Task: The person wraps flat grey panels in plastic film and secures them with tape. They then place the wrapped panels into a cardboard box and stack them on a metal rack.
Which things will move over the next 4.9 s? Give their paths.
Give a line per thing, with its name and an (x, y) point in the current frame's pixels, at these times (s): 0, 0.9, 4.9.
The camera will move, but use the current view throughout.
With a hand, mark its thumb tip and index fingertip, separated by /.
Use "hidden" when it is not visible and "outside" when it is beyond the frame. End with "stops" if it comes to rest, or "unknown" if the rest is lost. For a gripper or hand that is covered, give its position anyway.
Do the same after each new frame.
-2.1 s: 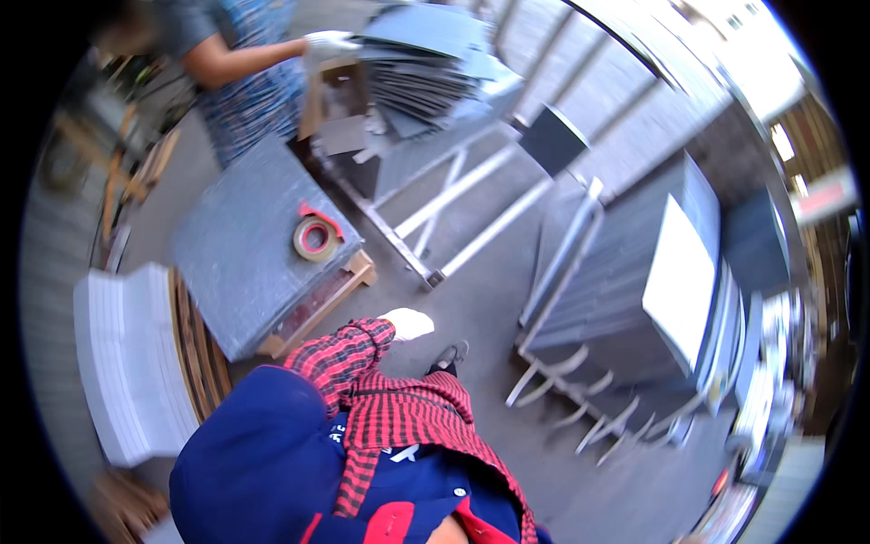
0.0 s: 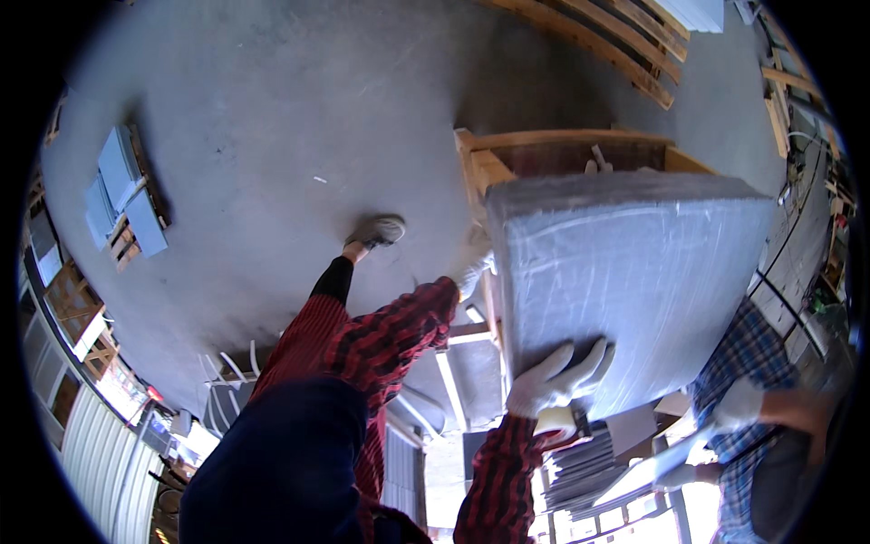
square grey panel: (476, 449) (476, 449) (516, 475)
left hand: (498, 238)/(496, 227) (438, 444)/(428, 450) (605, 507)/(615, 509)
right hand: (575, 345)/(607, 339) (419, 454)/(446, 446) (502, 469)/(508, 478)

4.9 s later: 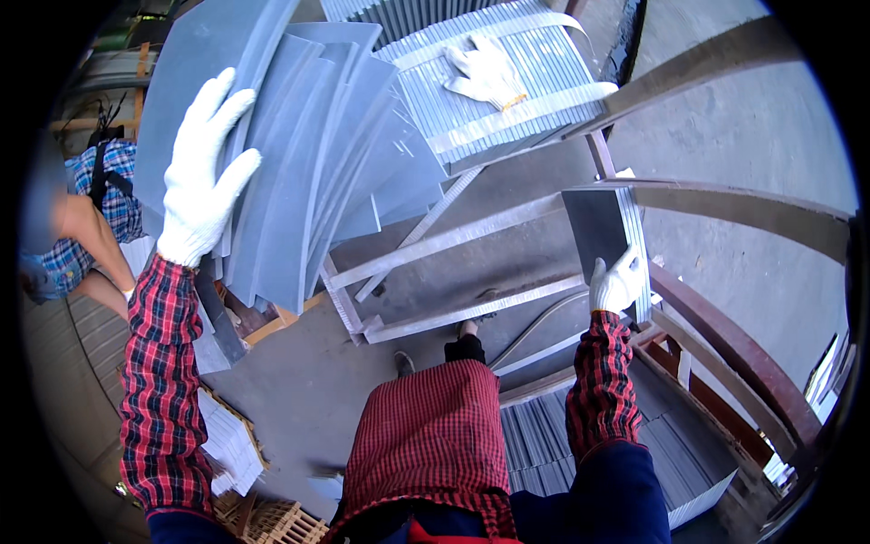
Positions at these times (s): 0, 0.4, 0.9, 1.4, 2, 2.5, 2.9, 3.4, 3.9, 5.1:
square grey panel: (597, 239) (599, 242) (578, 242) (499, 355) (268, 468) (245, 456) (218, 442) (183, 422) (159, 423) (169, 414)
left hand: (248, 153)/(246, 95) (248, 149)/(244, 90) (256, 148)/(252, 90) (270, 129)/(270, 95) (275, 388)/(285, 370) (244, 418)/(257, 413) (213, 415)/(227, 410) (175, 354)/(186, 338) (182, 370)/(187, 371) (185, 388)/(191, 386)
right hand: (604, 260)/(636, 244) (602, 264)/(633, 247) (586, 270)/(600, 257) (548, 337)/(552, 329) (334, 491)/(348, 472) (293, 460)/(302, 438) (262, 469)/(266, 447) (214, 460)/(217, 454) (190, 441)/(177, 424) (219, 391)/(233, 387)

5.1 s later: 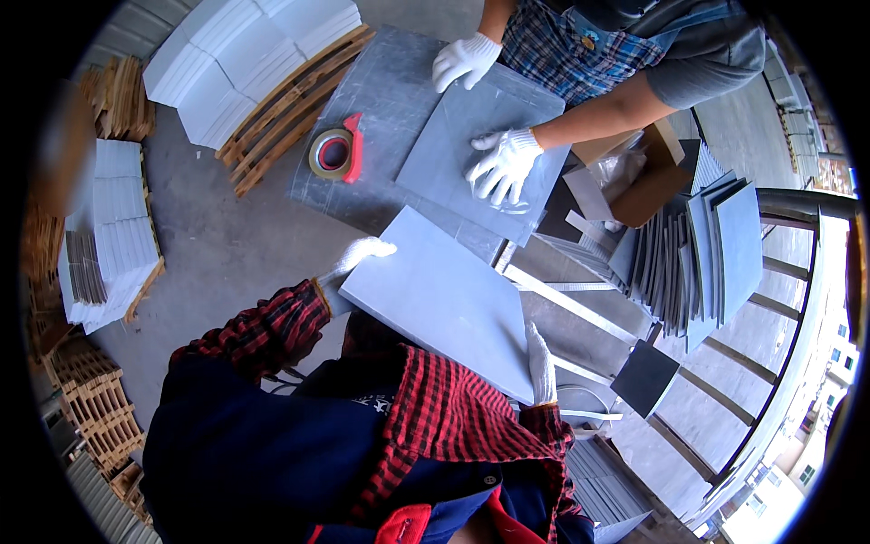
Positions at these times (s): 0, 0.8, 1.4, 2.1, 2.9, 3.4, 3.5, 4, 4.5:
square grey panel: (442, 296) (432, 322) (435, 321) (462, 223) (486, 162) (488, 153) stops
left hand: (390, 246)/(402, 252) (369, 259)/(384, 261) (375, 270)/(387, 270) (398, 201)/(408, 195) (435, 147)/(421, 137) (434, 144)/(428, 136) (433, 144)/(427, 133) (415, 172)/(393, 151) (411, 171)/(391, 157)
right hand: (530, 324)/(512, 322) (519, 325)/(498, 315) (514, 337)/(500, 332) (544, 262)/(534, 264) (553, 208)/(548, 213) (548, 194)/(546, 208) (544, 193)/(544, 210) (543, 193)/(559, 197) (503, 246)/(527, 233)

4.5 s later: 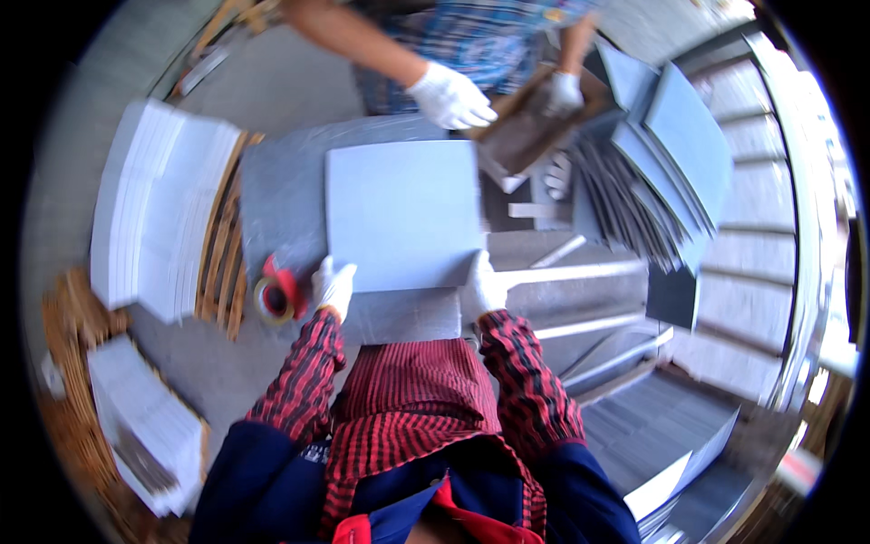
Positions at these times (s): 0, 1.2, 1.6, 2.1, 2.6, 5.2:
left hand: (352, 264)/(331, 257) (547, 383)/(544, 368) (517, 354)/(508, 341) (709, 282)/(718, 265) (701, 197)/(713, 167) unknown
right hand: (470, 281)/(485, 256) (573, 394)/(574, 386) (563, 383)/(565, 375) (602, 366)/(605, 357) (656, 272)/(667, 260) (661, 346)/(659, 346)

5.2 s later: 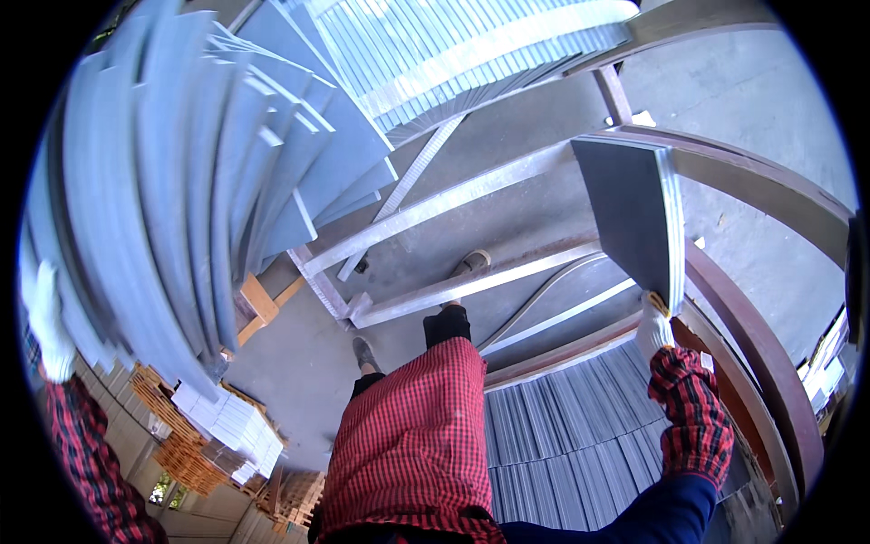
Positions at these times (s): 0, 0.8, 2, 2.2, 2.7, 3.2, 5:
square grey panel: (625, 215) (623, 201) (570, 233) (530, 307) (374, 442) (327, 435) (193, 398)
right hand: (631, 309)/(634, 304) (642, 233)/(683, 218) (575, 270)/(586, 265) (536, 352)/(539, 340) (374, 518)/(386, 498) (314, 529)/(313, 514) (183, 441)/(176, 430)

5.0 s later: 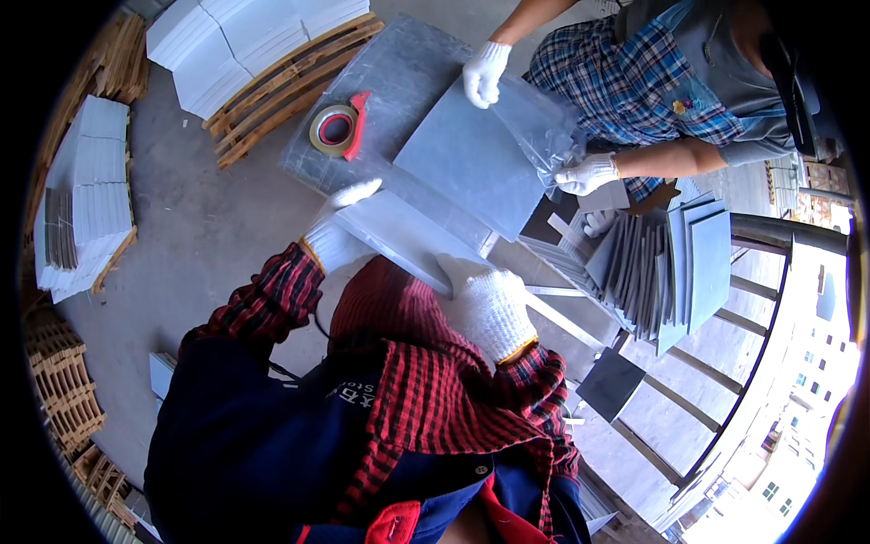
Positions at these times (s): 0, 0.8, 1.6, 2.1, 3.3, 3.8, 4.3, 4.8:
square grey panel: (408, 239) (414, 244) (434, 265) (426, 267) stops
left hand: (367, 180)/(376, 185) (371, 200)/(380, 188) (367, 196)/(383, 185) (361, 198)/(374, 184) (364, 194)/(375, 182) (361, 200)/(371, 186) (357, 201)/(367, 188) (364, 202)/(378, 183)
right hand: (438, 290)/(448, 266) (426, 298)/(439, 259) (528, 267)/(528, 243) (492, 231)/(505, 212) (490, 198)/(506, 182) (484, 203)/(498, 189) (466, 227)/(467, 209) (478, 246)/(474, 233)

